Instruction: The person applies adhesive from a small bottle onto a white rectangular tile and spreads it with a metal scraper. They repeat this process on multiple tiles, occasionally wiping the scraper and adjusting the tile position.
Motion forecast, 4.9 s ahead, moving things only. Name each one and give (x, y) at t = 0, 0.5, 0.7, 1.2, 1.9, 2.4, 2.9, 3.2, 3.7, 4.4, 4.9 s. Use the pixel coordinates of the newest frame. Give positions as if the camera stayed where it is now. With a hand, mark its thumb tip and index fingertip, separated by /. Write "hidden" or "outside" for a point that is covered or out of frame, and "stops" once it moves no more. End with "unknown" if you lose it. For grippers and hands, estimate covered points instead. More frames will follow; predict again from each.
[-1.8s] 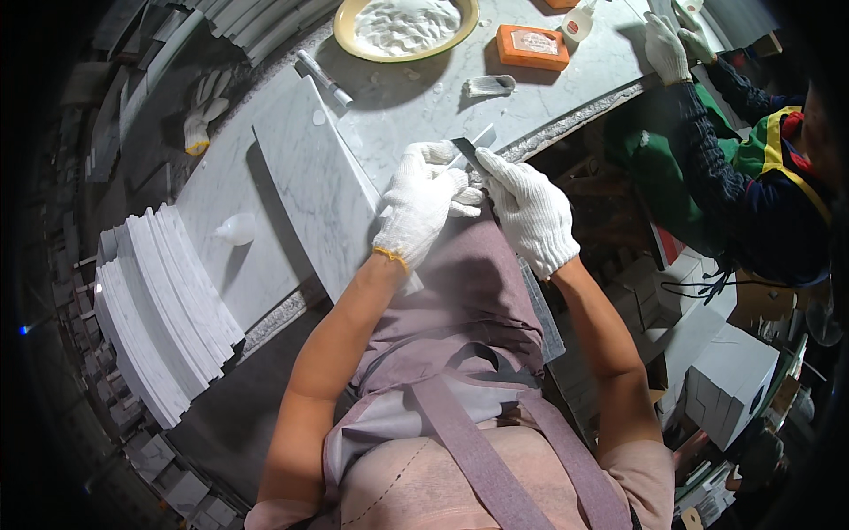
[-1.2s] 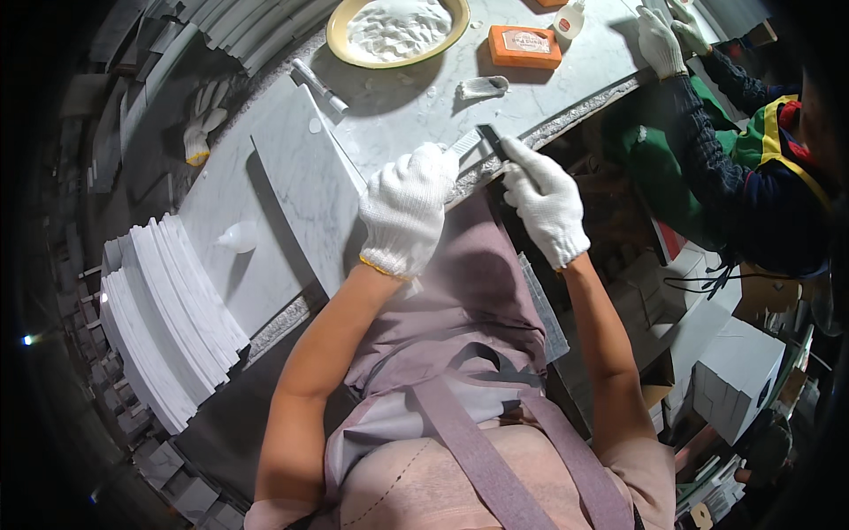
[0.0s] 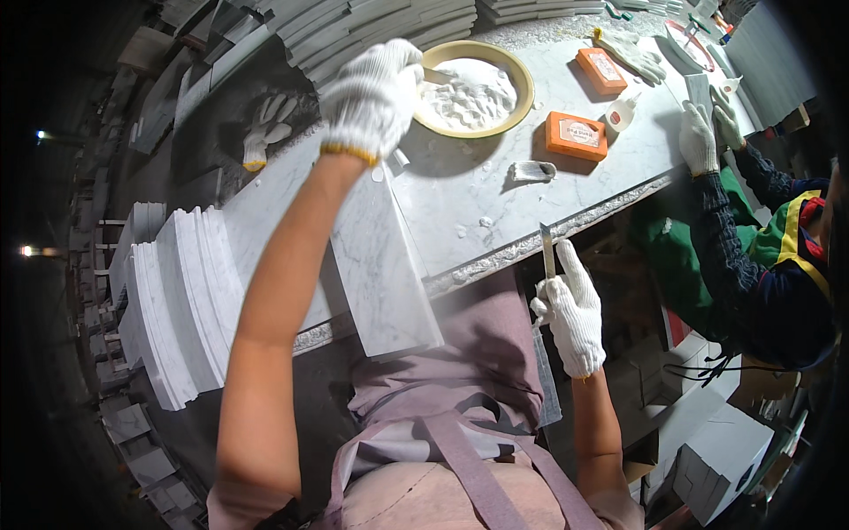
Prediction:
narrow dark metal scraper blade: (548, 252) (557, 256) (545, 273) (485, 235) (492, 256) (501, 250) (504, 246) (505, 245) (500, 248) stops
flat silver putty knife: (434, 76) (408, 76) stops
small translucent adhesive bottle: (283, 254) (283, 254) (283, 254) (283, 254) (285, 252) (328, 195) (342, 186) (345, 184) stops
left hand: (414, 72)/(410, 60) (409, 62)/(377, 34) (384, 163)/(361, 126) (348, 306)/(323, 292) (302, 249)/(278, 244) (331, 208)/(320, 180) (330, 199)/(330, 168) (332, 196)/(331, 166) stops
right hand: (553, 278)/(561, 247) (555, 301)/(558, 265) (553, 305)/(537, 289) (487, 268)/(481, 265) (481, 281)/(479, 277) (498, 273)/(493, 271) stops

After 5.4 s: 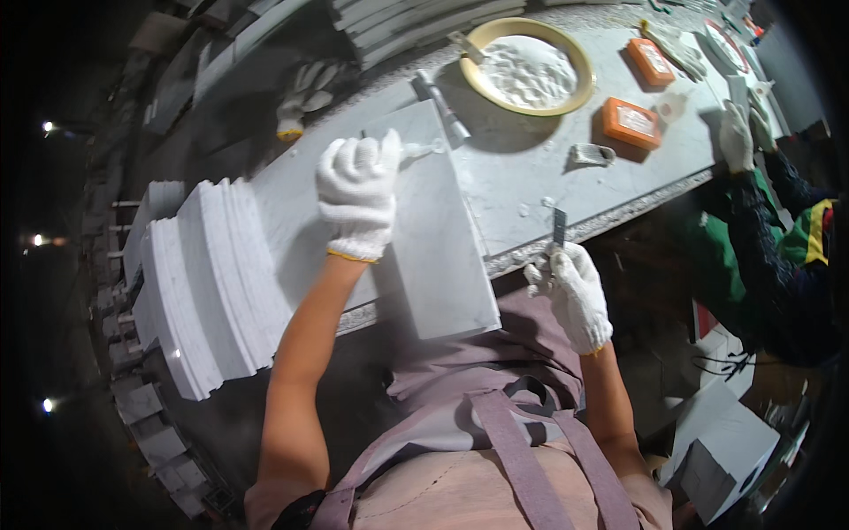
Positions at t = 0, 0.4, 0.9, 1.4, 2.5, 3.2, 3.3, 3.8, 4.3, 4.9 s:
narrow dark metal scraper blade: (558, 228) (587, 208) (538, 101) (512, 86) (463, 175) (503, 189) (481, 195) (454, 188) (445, 174) (444, 177)
small translucent adhesive bottle: (407, 152) (401, 157) (320, 203) (322, 203) (324, 196) stops
left hand: (385, 162)/(393, 135) (384, 167)/(387, 138) (324, 197)/(308, 199) (331, 205)/(314, 203) (333, 197)/(317, 196) stops
right hand: (558, 252)/(549, 250) (583, 229)/(573, 227) (562, 110)/(558, 96) (532, 84)/(530, 81) (490, 192)/(486, 170) (510, 220)/(501, 207) (503, 216)/(497, 194) (484, 216)/(460, 185) (471, 198)/(455, 170) (466, 211)/(456, 182)

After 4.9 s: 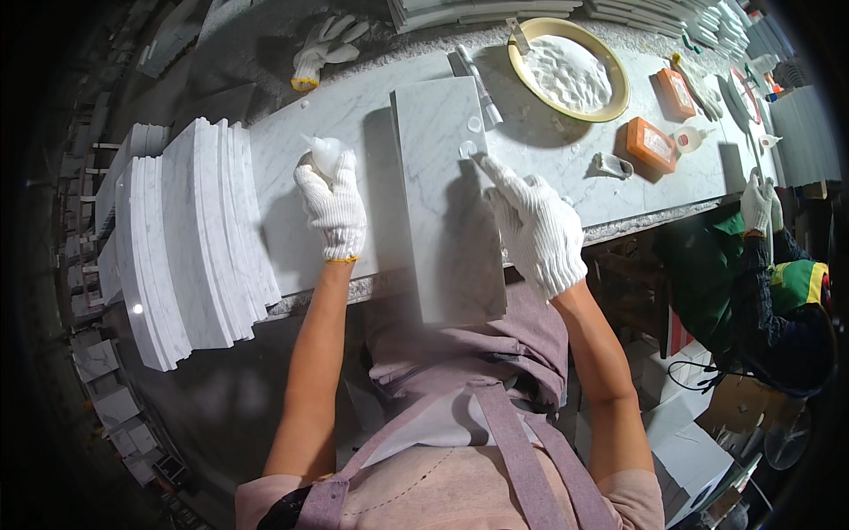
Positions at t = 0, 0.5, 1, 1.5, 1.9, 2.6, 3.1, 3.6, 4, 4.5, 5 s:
narrow dark metal scraper blade: (475, 156) (474, 160) (474, 153) (478, 171) (471, 149) (470, 162) (470, 159) (484, 169) (471, 167) (523, 198) (519, 180)
small translucent adhesive bottle: (325, 154) (326, 155) (325, 153) (324, 155) (324, 155) (325, 155) (325, 155) (355, 153) (367, 162) (392, 154) (418, 155)
left hand: (345, 153)/(317, 151) (346, 153)/(318, 152) (345, 153)/(317, 152) (344, 153)/(317, 154) (345, 152)/(317, 153) (344, 152)/(316, 151) (343, 152)/(317, 152) (371, 162)/(343, 141) (380, 173)/(355, 146) (375, 172)/(378, 134) (385, 169)/(407, 129)
right hand: (492, 196)/(486, 164) (491, 196)/(483, 165) (491, 188)/(484, 159) (501, 205)/(490, 176) (488, 186)/(482, 156) (488, 197)/(483, 185) (479, 197)/(477, 172) (499, 209)/(494, 175) (485, 207)/(479, 179) (529, 243)/(530, 198) (521, 218)/(528, 183)

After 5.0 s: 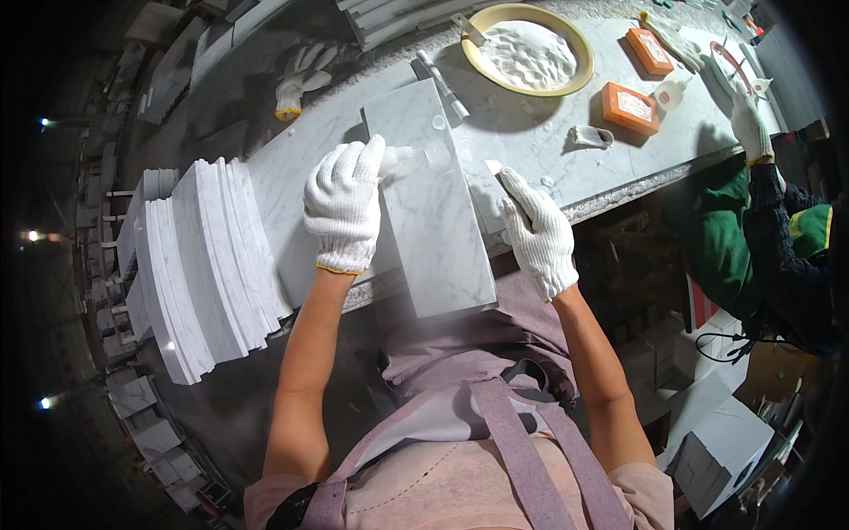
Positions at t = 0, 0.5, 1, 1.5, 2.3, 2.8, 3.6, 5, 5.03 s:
narrow dark metal scraper blade: (495, 168) (495, 169) (493, 169) (493, 169) (493, 169) (493, 169) (551, 95) (467, 167) (465, 167)
small translucent adhesive bottle: (394, 162) (400, 157) (401, 156) (401, 155) (400, 157) (400, 161) (333, 173) (338, 167) (338, 167)
left hand: (368, 179)/(377, 140) (372, 173)/(386, 137) (374, 171)/(388, 137) (373, 170)/(388, 139) (369, 173)/(386, 140) (365, 177)/(386, 142) (347, 177)/(322, 170) (352, 170)/(326, 167) (352, 170)/(326, 168)
right hand: (503, 206)/(504, 170) (507, 207)/(506, 174) (505, 207)/(505, 174) (502, 207)/(501, 168) (503, 205)/(502, 167) (502, 204)/(503, 168) (569, 118)/(562, 87) (496, 177)/(490, 158) (491, 179)/(485, 158)

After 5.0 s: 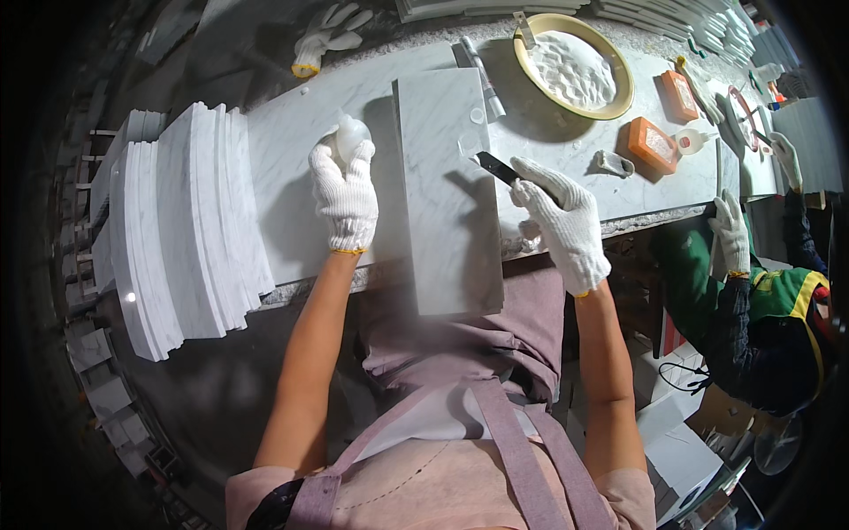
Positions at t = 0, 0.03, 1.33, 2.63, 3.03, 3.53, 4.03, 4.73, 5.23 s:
narrow dark metal scraper blade: (496, 167) (493, 166) (481, 173) (471, 179) (466, 167) (519, 157) stops
small translucent adhesive bottle: (352, 138) (352, 138) (353, 137) (345, 154) (359, 156) (389, 159) (411, 162) (418, 161) (420, 160)
left hand: (366, 144)/(337, 135) (366, 144)/(336, 137) (365, 143)/(337, 137) (360, 161)/(328, 148) (371, 167)/(337, 142) (376, 178)/(374, 141) (375, 180)/(400, 142) (379, 177)/(407, 142) (380, 177)/(408, 141)
right hand: (526, 184)/(520, 163) (520, 185)/(515, 162) (507, 207)/(490, 173) (491, 218)/(481, 180) (487, 201)/(483, 191) (528, 201)/(525, 162) (524, 195)/(524, 160) stops

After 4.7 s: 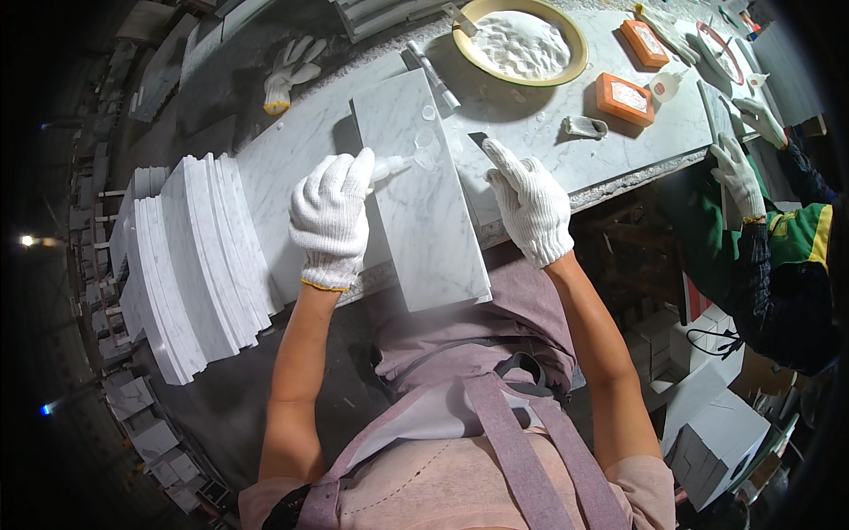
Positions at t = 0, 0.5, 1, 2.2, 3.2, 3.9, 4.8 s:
narrow dark metal scraper blade: (479, 140) (478, 140) (479, 141) (541, 66) (520, 71) (445, 170) (468, 195)
small translucent adhesive bottle: (383, 168) (385, 167) (386, 167) (327, 193) (334, 189) stops
left hand: (353, 191)/(367, 153) (353, 190)/(368, 152) (352, 190)/(368, 153) (344, 194)/(310, 184) (351, 193)/(317, 181) stops
right hand: (495, 179)/(488, 145) (495, 179)/(488, 145) (495, 179)/(488, 145) (567, 75)/(561, 67) (546, 72)/(542, 71) (477, 182)/(473, 161) (493, 214)/(478, 185)

